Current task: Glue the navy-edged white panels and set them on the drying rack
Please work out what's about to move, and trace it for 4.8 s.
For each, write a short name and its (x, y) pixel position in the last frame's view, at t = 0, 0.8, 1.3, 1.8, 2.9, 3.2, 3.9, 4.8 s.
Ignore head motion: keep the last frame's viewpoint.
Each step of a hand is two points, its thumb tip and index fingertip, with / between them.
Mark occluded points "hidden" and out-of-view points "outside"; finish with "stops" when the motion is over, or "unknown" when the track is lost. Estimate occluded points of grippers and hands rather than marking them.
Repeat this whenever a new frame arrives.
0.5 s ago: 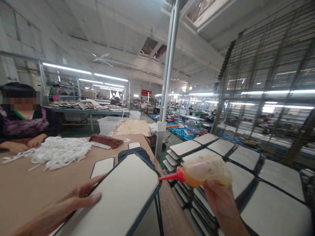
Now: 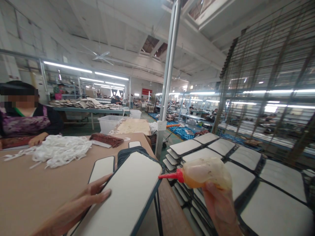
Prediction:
glue squeeze bottle with red nozzle: (204, 173) (218, 185) (237, 200) (261, 217) outside outside (302, 229) (256, 216)
navy-edged white panel: (124, 200) (139, 204) (152, 207) (165, 207) (181, 205) (188, 203) (219, 222) (198, 206)
left hand: (112, 188)/(116, 174) (135, 185)/(133, 171) (153, 182)/(148, 169) (168, 176)/(159, 164) (182, 168)/(178, 161) (189, 172)/(179, 163) (215, 204)/(195, 174) (194, 186)/(191, 167)
right hand: (206, 178)/(214, 163) (222, 190)/(222, 174) (242, 209)/(245, 184) (269, 228)/(255, 202) outside unknown

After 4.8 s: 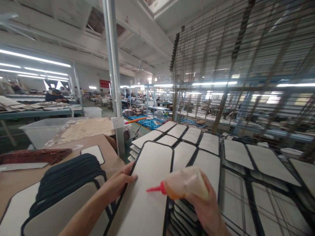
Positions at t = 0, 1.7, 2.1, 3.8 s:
glue squeeze bottle with red nozzle: (185, 184) (178, 191) outside outside
navy-edged white panel: (147, 195) (150, 176) (210, 192) (244, 207)
left hand: (141, 179)/(144, 160) (143, 168)/(140, 157) (202, 173)/(187, 158) (222, 184)/(224, 178)
right hand: (186, 193)/(191, 172) (185, 201)/(187, 175) outside outside

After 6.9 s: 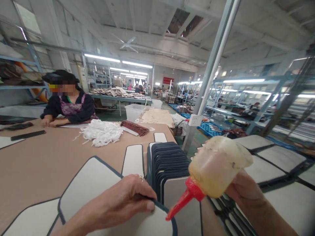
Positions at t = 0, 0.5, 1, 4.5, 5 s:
glue squeeze bottle with red nozzle: (217, 167) (206, 168) (224, 179) hidden (234, 178)
navy-edged white panel: (111, 213) (108, 209) (103, 206) (135, 199) (134, 201)
left hand: (156, 206)/(156, 210) (151, 210)/(141, 226) (151, 194)/(146, 204) (130, 171)/(129, 178) (127, 172)/(124, 181)
right hand: (227, 172)/(212, 150) (210, 173)/(204, 150) (226, 180)/(221, 163) unknown

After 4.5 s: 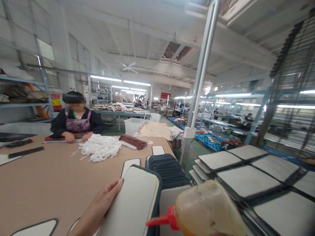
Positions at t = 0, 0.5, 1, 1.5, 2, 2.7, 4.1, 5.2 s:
glue squeeze bottle with red nozzle: hidden (214, 179) (209, 186) (200, 185) (197, 195) (203, 211) (215, 232) (217, 195)
navy-edged white panel: (132, 208) (131, 209) (132, 212) (130, 221) (125, 232) outside (122, 232) (127, 193)
left hand: (128, 180)/(126, 189) (125, 180)/(122, 191) (127, 182)/(127, 187) (127, 186)/(130, 189) (128, 184)/(127, 189) (129, 173)/(130, 174) (121, 165)/(125, 166) (107, 177)/(109, 171)

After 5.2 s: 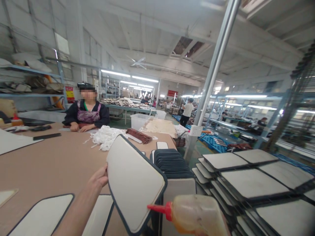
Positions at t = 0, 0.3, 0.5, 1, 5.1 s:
glue squeeze bottle with red nozzle: (220, 188) (221, 180) (216, 162) (196, 161) (208, 171)
navy-edged white panel: (133, 180) (130, 180) (127, 181) (134, 173) (130, 194)
left hand: (116, 164)/(118, 159) (111, 159)/(113, 155) (117, 155)/(118, 155) (129, 154)/(128, 153) (119, 180)/(128, 166)

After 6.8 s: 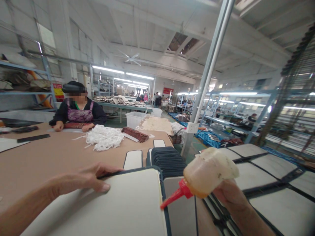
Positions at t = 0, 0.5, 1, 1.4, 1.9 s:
glue squeeze bottle with red nozzle: (208, 172) (212, 180) (213, 179) (213, 178) (211, 178)
navy-edged white panel: (106, 210) (102, 213) (116, 197) (123, 189) (130, 186)
right hand: (210, 178)/(204, 157) (217, 174)/(210, 156) (210, 187)/(211, 163) (212, 183)/(215, 164) (211, 184)/(217, 169)

